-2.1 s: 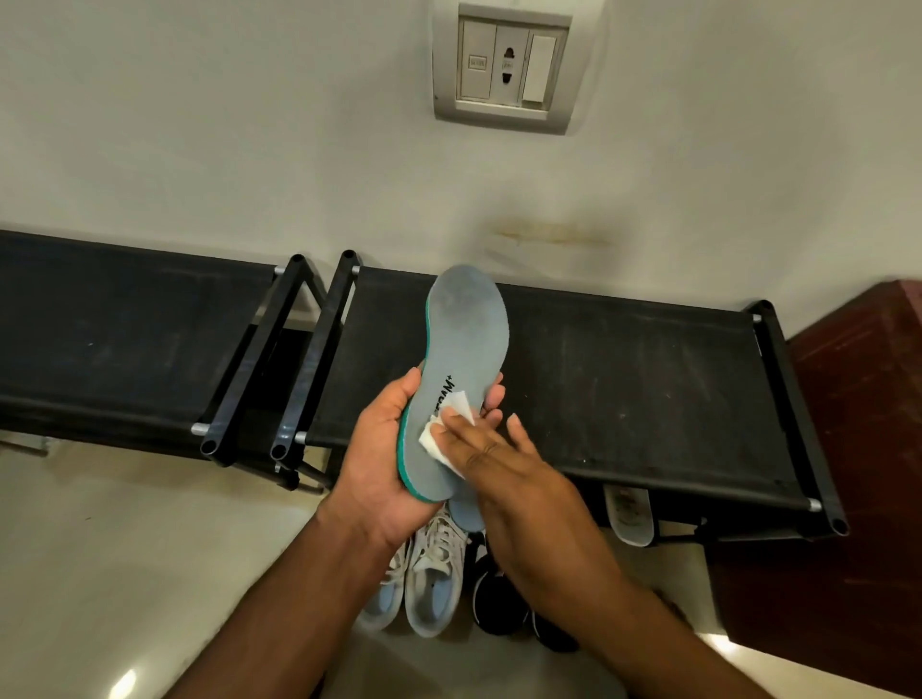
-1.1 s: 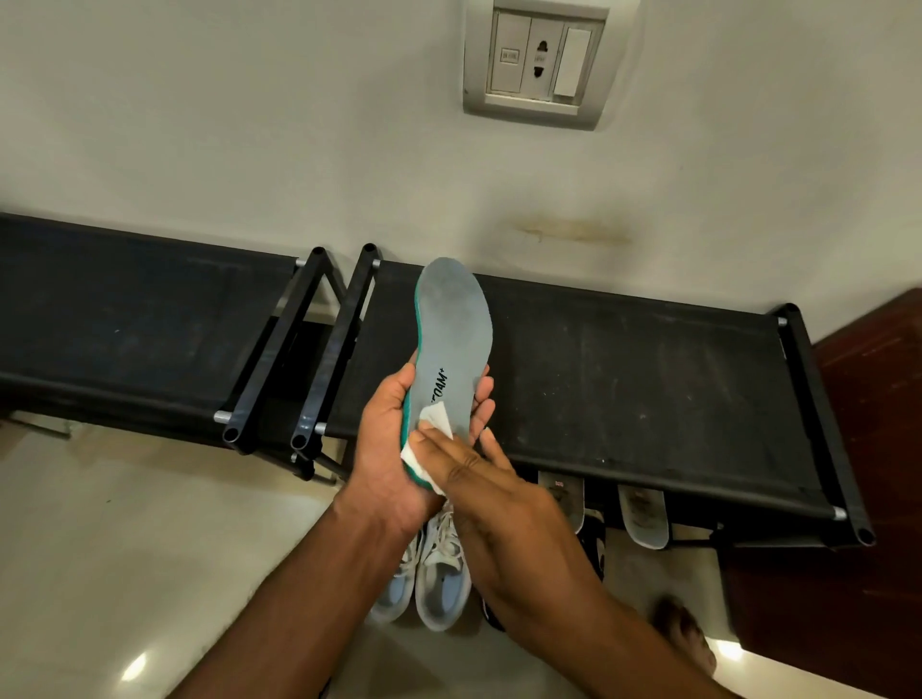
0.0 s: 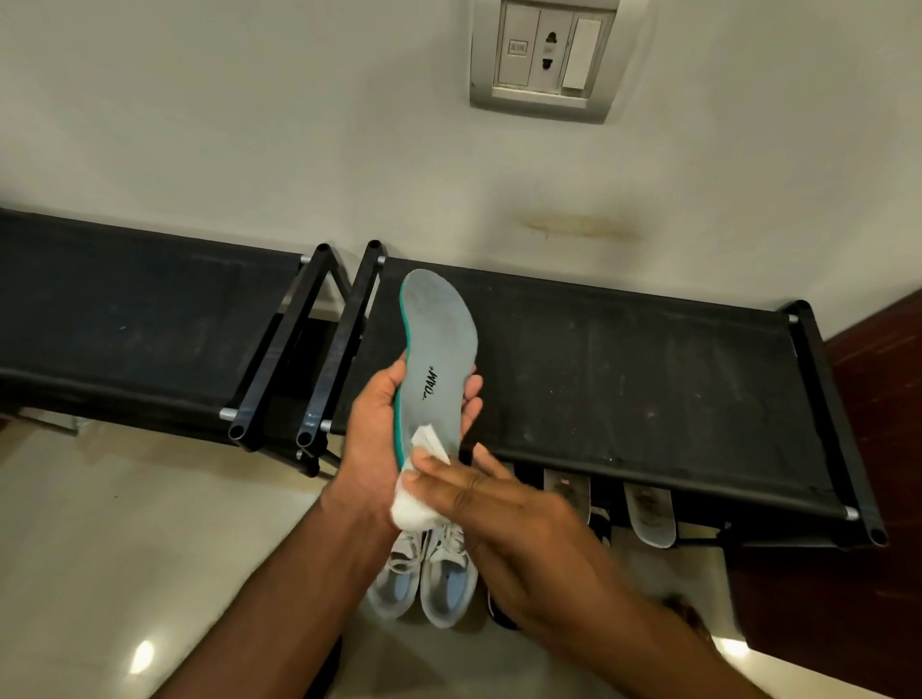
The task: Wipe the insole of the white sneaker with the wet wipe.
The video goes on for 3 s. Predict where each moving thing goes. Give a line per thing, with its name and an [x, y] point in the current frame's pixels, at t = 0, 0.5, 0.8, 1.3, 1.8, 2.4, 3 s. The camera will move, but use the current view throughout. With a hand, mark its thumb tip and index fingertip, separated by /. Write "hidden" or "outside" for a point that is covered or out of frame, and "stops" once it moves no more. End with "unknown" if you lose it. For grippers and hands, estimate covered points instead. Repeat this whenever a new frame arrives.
gray-blue insole with teal edge: [436, 382] [474, 375] [462, 383] [477, 382] [480, 417] [484, 453] [459, 564]
white wet wipe: [419, 483] [457, 430] [503, 416] [451, 470] [538, 408] [539, 477] [509, 590]
left hand: [416, 356]/[463, 363] [445, 366]/[491, 372] [446, 363]/[487, 367] [451, 367]/[486, 375] [481, 387]/[483, 341] [476, 461]/[490, 406] [451, 548]/[466, 527]
right hand: [468, 515]/[414, 461] [475, 479]/[442, 416] [513, 433]/[492, 382] [476, 482]/[440, 436] [558, 415]/[539, 389] [550, 461]/[526, 441] [525, 570]/[493, 557]

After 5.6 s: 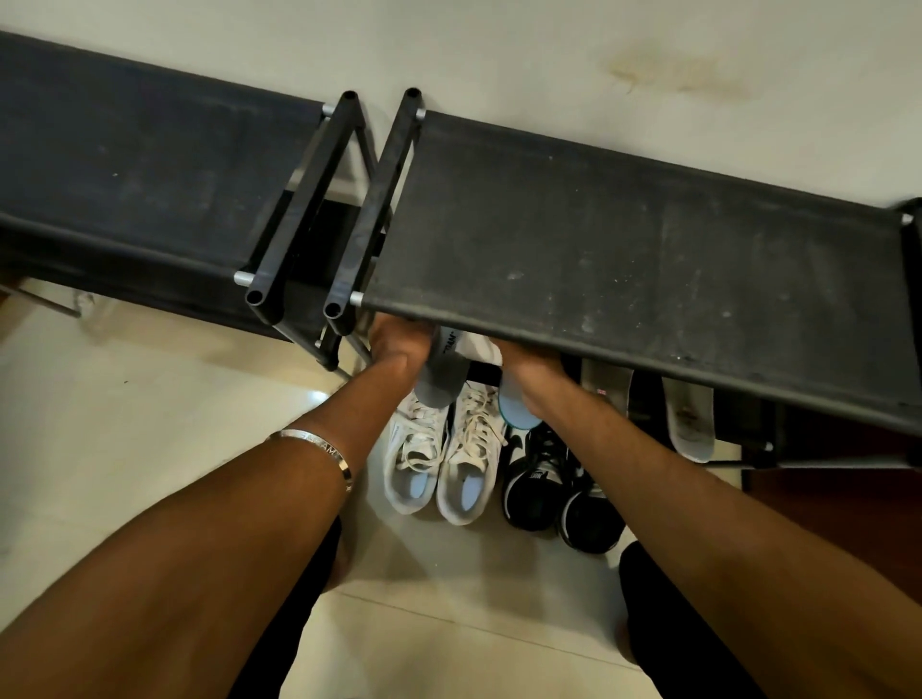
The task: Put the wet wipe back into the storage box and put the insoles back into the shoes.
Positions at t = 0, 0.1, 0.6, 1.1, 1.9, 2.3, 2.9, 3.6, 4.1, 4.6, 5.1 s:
white wet wipe: [477, 347] [482, 352] [558, 431] [721, 373] [806, 282] [775, 298] [747, 295] [745, 314] [737, 320] [717, 336] [725, 335]
left hand: [432, 306]/[427, 314] [434, 315]/[431, 318] [511, 381]/[521, 387] [682, 361]/[692, 356] [778, 310]/[786, 291] [770, 293]/[752, 282] [737, 266]/[767, 279] [724, 262]/[751, 290] [716, 272]/[736, 293] [728, 290]/[744, 304] [756, 274]/[746, 303]
right hand: [489, 324]/[489, 332] [492, 340]/[491, 343] [575, 423]/[567, 409] [774, 377]/[777, 340] [855, 280]/[848, 235] [812, 281]/[809, 256] [774, 286]/[790, 233] [767, 306]/[779, 282] [766, 308]/[782, 289] [736, 337]/[761, 308] [736, 326]/[751, 303]

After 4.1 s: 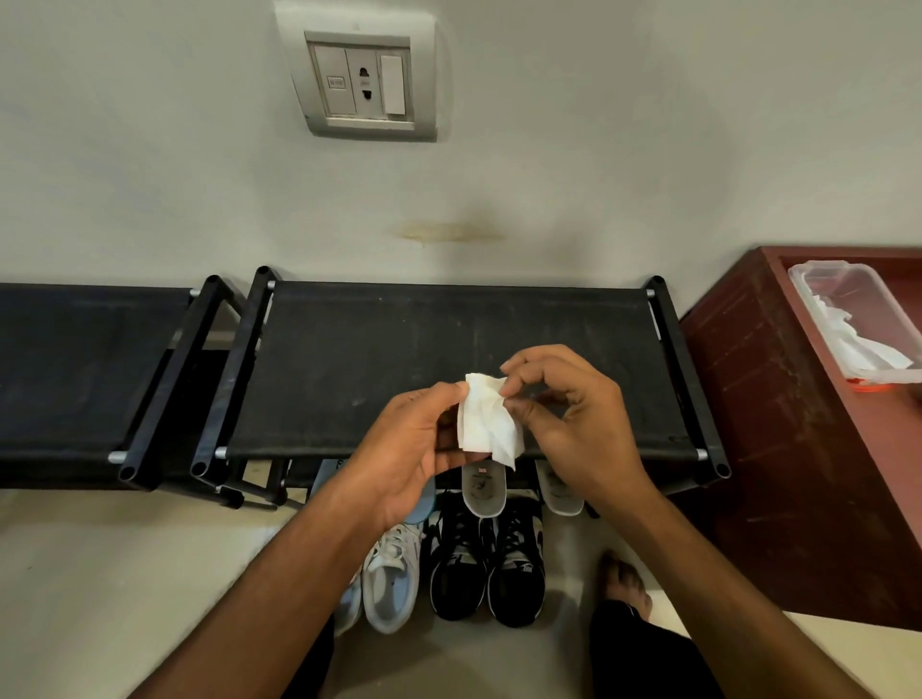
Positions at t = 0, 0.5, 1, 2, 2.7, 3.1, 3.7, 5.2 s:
white wet wipe: [488, 419] [480, 434] [481, 433] [481, 403] [494, 394] [481, 404] [480, 392] [760, 346]
left hand: [467, 388]/[490, 397] [477, 399]/[494, 405] [483, 388]/[492, 406] [467, 376]/[489, 389] [507, 396]/[500, 398] [467, 382]/[476, 388] [434, 373]/[434, 366] [730, 304]/[749, 301]
right hand: [507, 407]/[501, 396] [500, 429]/[499, 409] [496, 421]/[491, 407] [485, 399]/[473, 419] [502, 399]/[484, 419] [479, 393]/[483, 413] [524, 369]/[516, 369] [839, 398]/[834, 356]

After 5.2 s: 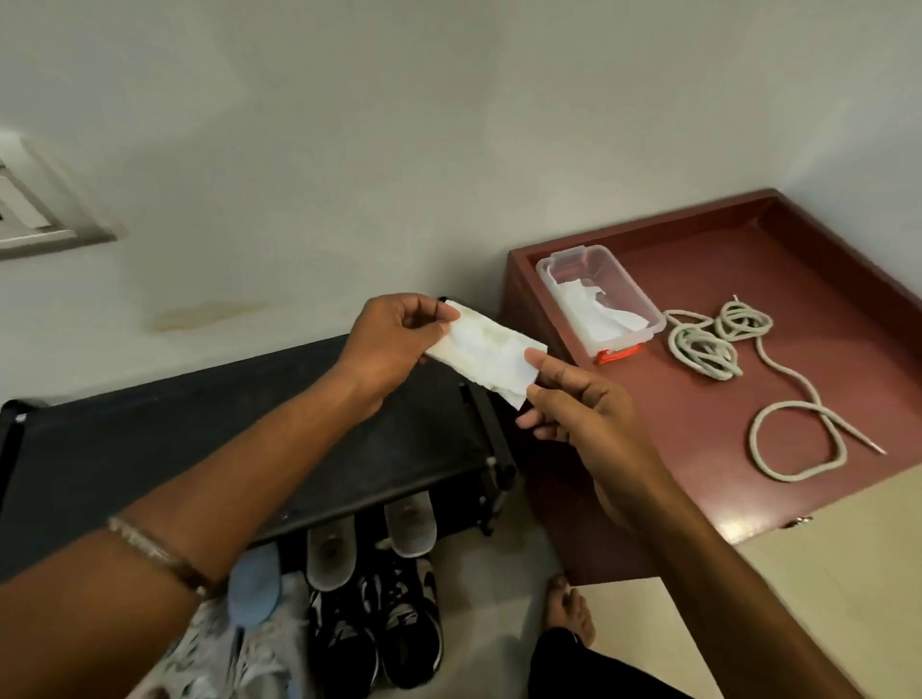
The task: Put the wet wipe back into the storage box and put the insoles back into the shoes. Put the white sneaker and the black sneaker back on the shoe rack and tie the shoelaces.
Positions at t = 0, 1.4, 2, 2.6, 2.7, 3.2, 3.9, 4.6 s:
white wet wipe: [486, 353] [591, 309] [579, 301] stops
white sneaker: [199, 656] [199, 656] [199, 656] [199, 656] [199, 656] [199, 656] [199, 656] [182, 682]
left hand: [449, 322]/[462, 315] [584, 273]/[587, 270] [535, 312]/[532, 288] [220, 495]/[220, 449] [142, 550]/[146, 498] outside outside outside
right hand: [538, 387]/[532, 349] [619, 342]/[613, 325] [608, 391]/[603, 349] [379, 551]/[374, 461] [309, 595]/[306, 497] outside/[59, 687] outside outside

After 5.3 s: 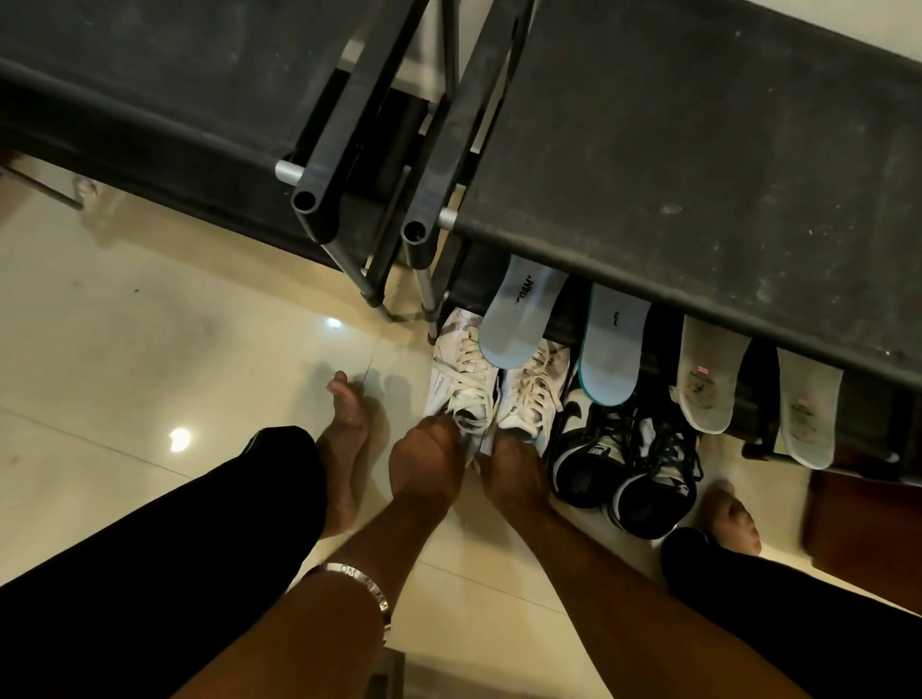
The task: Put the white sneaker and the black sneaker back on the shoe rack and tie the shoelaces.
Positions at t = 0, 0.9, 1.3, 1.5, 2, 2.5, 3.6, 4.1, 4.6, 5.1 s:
white sneaker: [464, 385] [464, 389] [466, 406] [462, 424] [459, 508] [464, 571] [580, 244] [612, 74] [617, 94] [604, 87]
left hand: [468, 434]/[455, 433] [428, 420]/[411, 416] unknown
right hand: [481, 446]/[493, 435] [482, 449]/[493, 436] [471, 474]/[482, 477] [473, 504]/[481, 507] [472, 647]/[483, 635] outside [638, 406]/[648, 393] [661, 130]/[674, 136] [666, 131]/[675, 154] [663, 86]/[718, 61]

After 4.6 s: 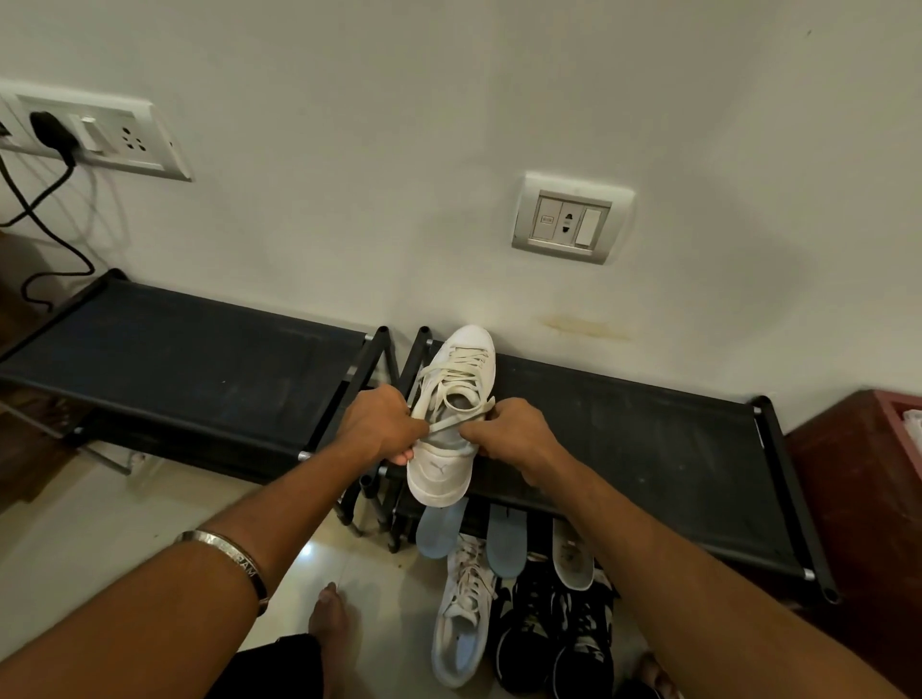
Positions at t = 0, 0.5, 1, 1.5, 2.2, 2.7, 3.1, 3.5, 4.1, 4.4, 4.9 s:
left hand: [421, 425]/[414, 436] [421, 423]/[404, 426] [475, 365]/[477, 363] [406, 190]/[427, 218] [335, 242]/[356, 253] [398, 312]/[376, 277] [437, 389]/[439, 364] [425, 368]/[427, 368] [433, 397]/[444, 360] [435, 380]/[438, 347] [428, 383]/[428, 357]
right hand: [461, 434]/[471, 438] [455, 419]/[483, 401] [464, 311]/[463, 343] [440, 382]/[443, 370] [591, 268]/[582, 263] [547, 357]/[549, 353] [465, 386]/[466, 369] [481, 388]/[474, 384] [467, 407]/[458, 369] [471, 400]/[467, 384] [469, 382]/[468, 372]

